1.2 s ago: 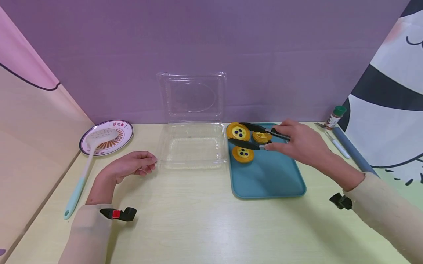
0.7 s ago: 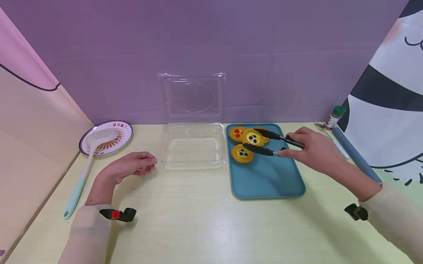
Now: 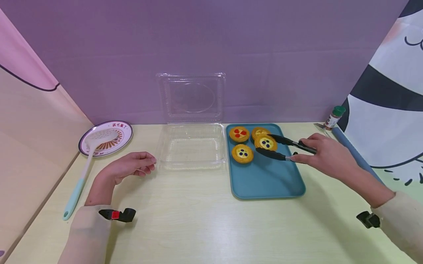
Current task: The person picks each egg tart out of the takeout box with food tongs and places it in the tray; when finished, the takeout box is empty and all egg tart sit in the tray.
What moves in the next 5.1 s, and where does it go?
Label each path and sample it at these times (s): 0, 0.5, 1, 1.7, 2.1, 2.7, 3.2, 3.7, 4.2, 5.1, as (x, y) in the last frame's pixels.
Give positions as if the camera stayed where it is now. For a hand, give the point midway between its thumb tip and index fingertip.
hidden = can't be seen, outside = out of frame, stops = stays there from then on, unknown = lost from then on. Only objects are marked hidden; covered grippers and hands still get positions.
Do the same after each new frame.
black food tongs: (292, 150) (292, 156) (290, 158) (289, 159) (288, 158) (289, 158) (294, 155) (308, 139) (316, 145) (315, 154)
egg tart with blueberries: (266, 144) (267, 151) stops
right hand: (287, 150) (286, 155) (285, 157) (283, 156) (283, 157) (284, 157) (291, 153) (308, 138) (311, 142) (308, 154)

